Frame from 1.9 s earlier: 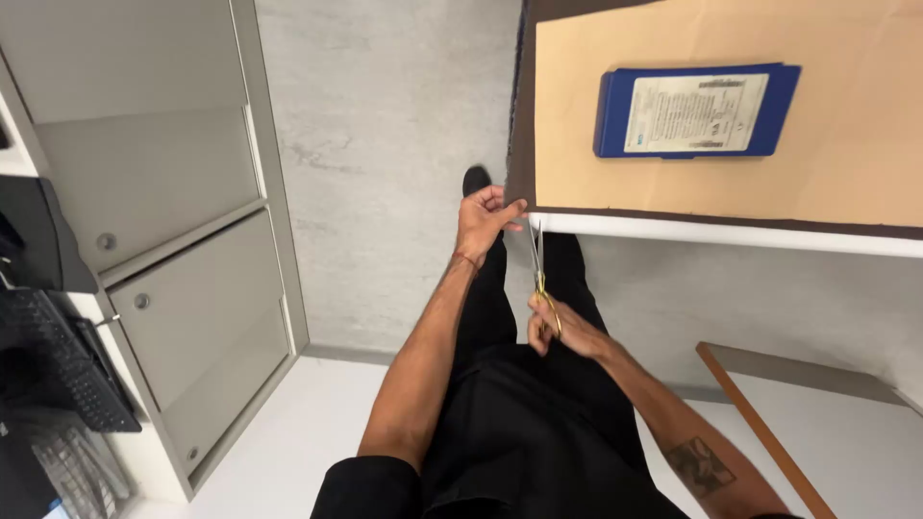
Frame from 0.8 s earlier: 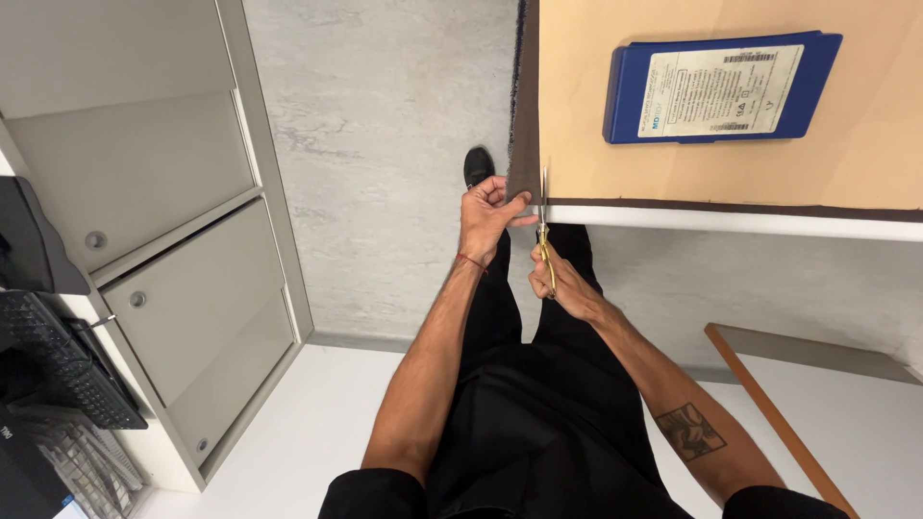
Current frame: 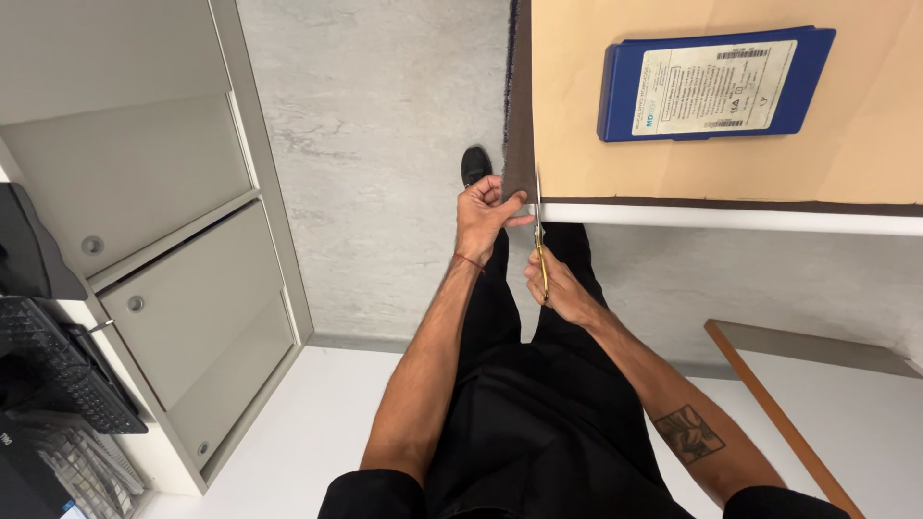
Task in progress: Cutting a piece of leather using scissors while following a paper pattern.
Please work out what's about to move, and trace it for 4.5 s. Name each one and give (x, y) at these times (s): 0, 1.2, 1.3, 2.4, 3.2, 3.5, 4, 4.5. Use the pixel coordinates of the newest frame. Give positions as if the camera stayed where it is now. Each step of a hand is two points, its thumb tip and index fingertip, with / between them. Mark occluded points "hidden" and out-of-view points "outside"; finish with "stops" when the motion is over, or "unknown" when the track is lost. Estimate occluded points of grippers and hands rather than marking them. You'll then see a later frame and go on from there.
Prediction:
gold-handled scissors: (539, 236) (537, 224) (539, 225) (537, 205) (536, 183) (536, 174) (537, 159) (536, 144)
right hand: (528, 265)/(531, 270) (529, 252)/(533, 265) (527, 253)/(533, 264) (525, 233)/(531, 243) (521, 211)/(523, 222) (525, 202)/(523, 213) (526, 184)/(527, 203) (522, 173)/(527, 193)

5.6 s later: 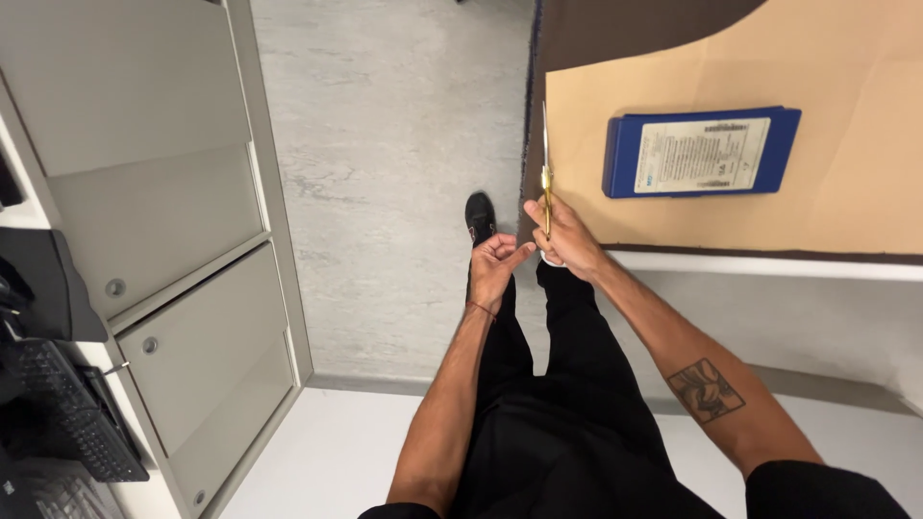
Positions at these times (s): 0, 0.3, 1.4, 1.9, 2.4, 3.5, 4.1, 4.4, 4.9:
gold-handled scissors: (547, 176) (546, 159) (544, 131) (545, 116) (543, 102) (545, 68) (569, 304) (621, 341) (727, 378)
narrow brown leather strip: (534, 166) (531, 165) (529, 159) (527, 167) (527, 167) (491, 252) (430, 274) (479, 285) (594, 287)
left hand: (531, 247)/(521, 244) (531, 247)/(522, 246) (532, 248)/(522, 246) (533, 248)/(521, 247) (531, 248)/(522, 247) (497, 254)/(491, 249) (437, 295)/(430, 291) (476, 289)/(468, 284) (640, 310)/(634, 303)
right hand: (531, 203)/(540, 218) (534, 185)/(538, 204) (528, 160)/(540, 177) (527, 141)/(534, 160) (526, 128)/(531, 146) (544, 78)/(553, 119) (570, 332)/(575, 340) (622, 383)/(631, 379) (715, 415)/(711, 420)

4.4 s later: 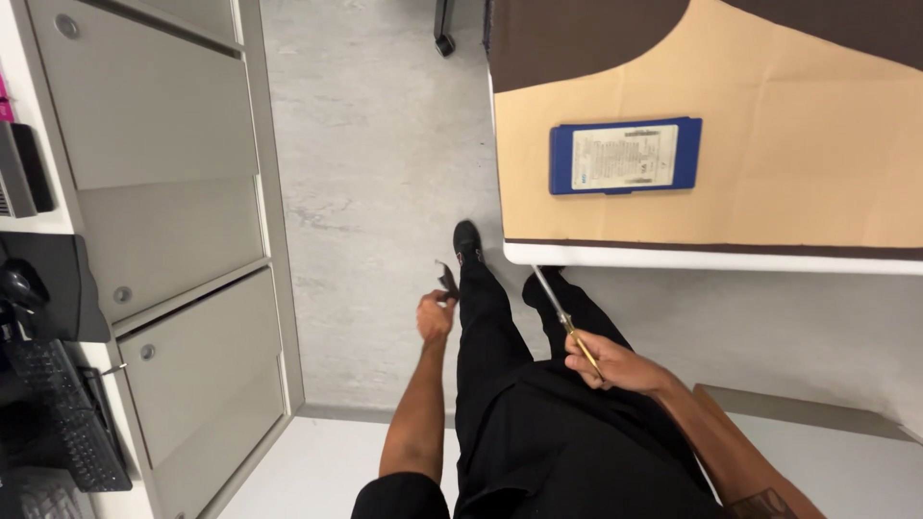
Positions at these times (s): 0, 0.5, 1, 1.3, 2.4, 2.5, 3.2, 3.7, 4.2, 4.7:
gold-handled scissors: (567, 323) (659, 351) (657, 335) (590, 303) (450, 265) (451, 258) (467, 242) (467, 242) (466, 242) (476, 243)
narrow brown leather strip: (447, 283) (544, 279) (656, 274) stops
left hand: (452, 298)/(444, 293) (603, 315)/(598, 310) (588, 336)/(588, 327) (486, 286)/(484, 283) (505, 226)/(513, 231) (503, 226)/(509, 229) (508, 233)/(511, 234) stops
right hand: (567, 359)/(578, 359) (650, 385)/(649, 393) (652, 360)/(644, 371) (599, 334)/(558, 339) (449, 274)/(411, 262) (450, 267)/(414, 256) (456, 238)/(430, 234) (453, 234)/(431, 239) (452, 232)/(431, 237) (461, 233)/(439, 240)

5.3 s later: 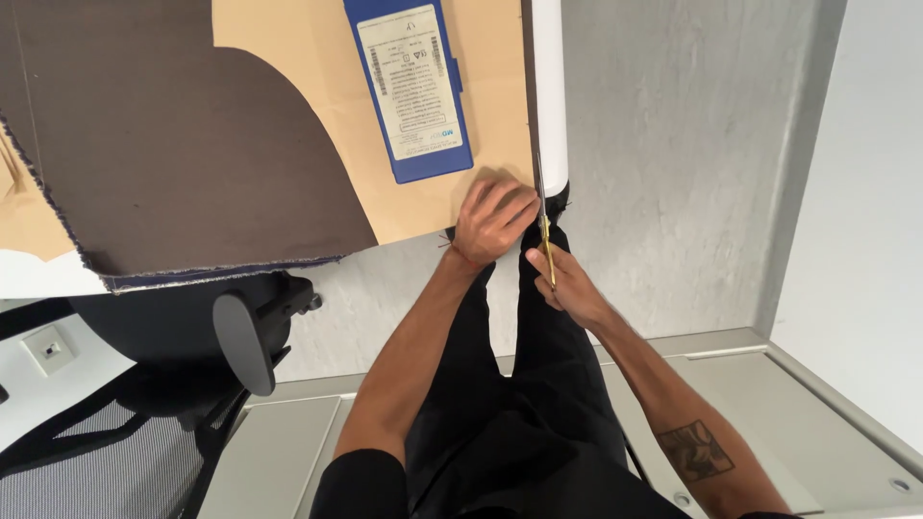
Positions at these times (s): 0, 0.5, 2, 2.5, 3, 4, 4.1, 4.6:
gold-handled scissors: (545, 226) (544, 215) (544, 203) (545, 201) (543, 192) (542, 176) (544, 172) (541, 160)
right hand: (532, 251)/(542, 270) (533, 237)/(533, 257) (532, 223)/(535, 246) (537, 221)/(526, 245) (531, 213)/(517, 230) (532, 195)/(515, 209) (531, 191)/(518, 212) (531, 179)/(515, 199)

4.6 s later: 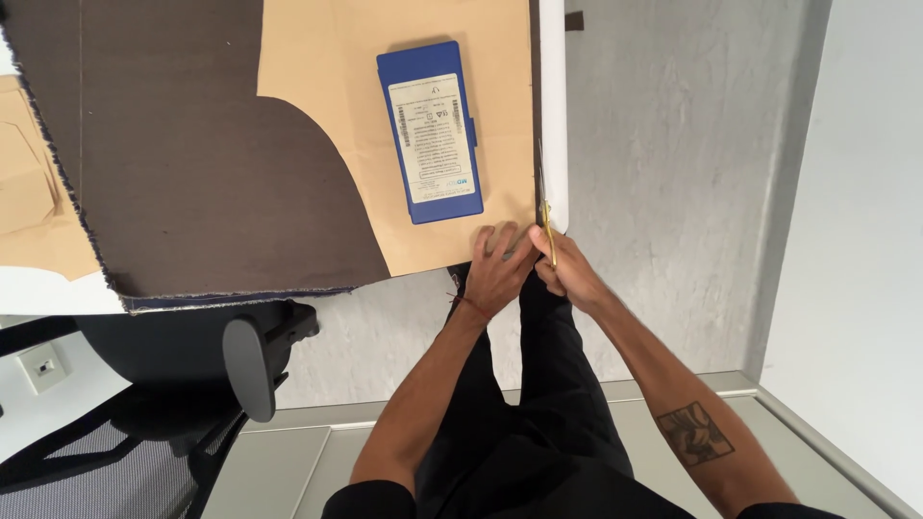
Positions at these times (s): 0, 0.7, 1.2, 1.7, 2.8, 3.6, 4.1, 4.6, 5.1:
gold-handled scissors: (547, 211) (544, 192) (544, 177) (544, 168) (542, 146) (543, 116) (543, 105) (544, 97) (544, 88)
right hand: (538, 227)/(521, 244) (531, 210)/(534, 236) (533, 196)/(530, 222) (533, 182)/(520, 205) (528, 162)/(525, 191) (529, 131)/(529, 169) (530, 117)/(522, 155) (528, 112)/(521, 145) (526, 100)/(515, 125)

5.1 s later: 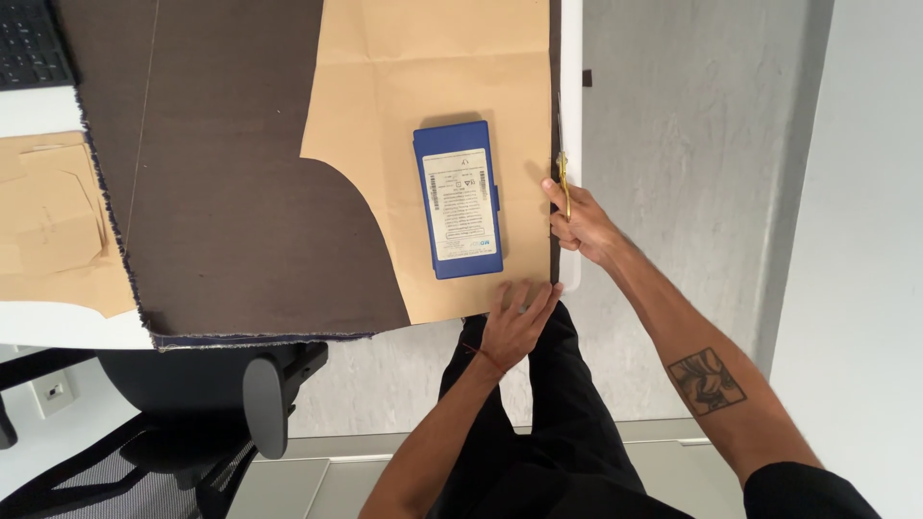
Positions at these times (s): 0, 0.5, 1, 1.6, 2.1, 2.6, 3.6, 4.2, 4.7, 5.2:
gold-handled scissors: (562, 164) (558, 149) (559, 150) (569, 157) (565, 139) (561, 130) (561, 117) (560, 97) (561, 86) (561, 72)
left hand: (542, 310)/(556, 286) (542, 311)/(553, 284) (559, 309)/(560, 286) (575, 240)/(562, 206) (592, 247)/(565, 208) (589, 248)/(562, 211) (588, 244)/(561, 203) stops
right hand: (546, 176)/(534, 193) (542, 162)/(534, 188) (546, 162)/(542, 187) (556, 170)/(559, 200) (552, 146)/(545, 177) (550, 140)/(555, 177) (545, 131)/(556, 162) (548, 112)/(548, 145) (544, 99)/(536, 130) (545, 80)/(535, 118)

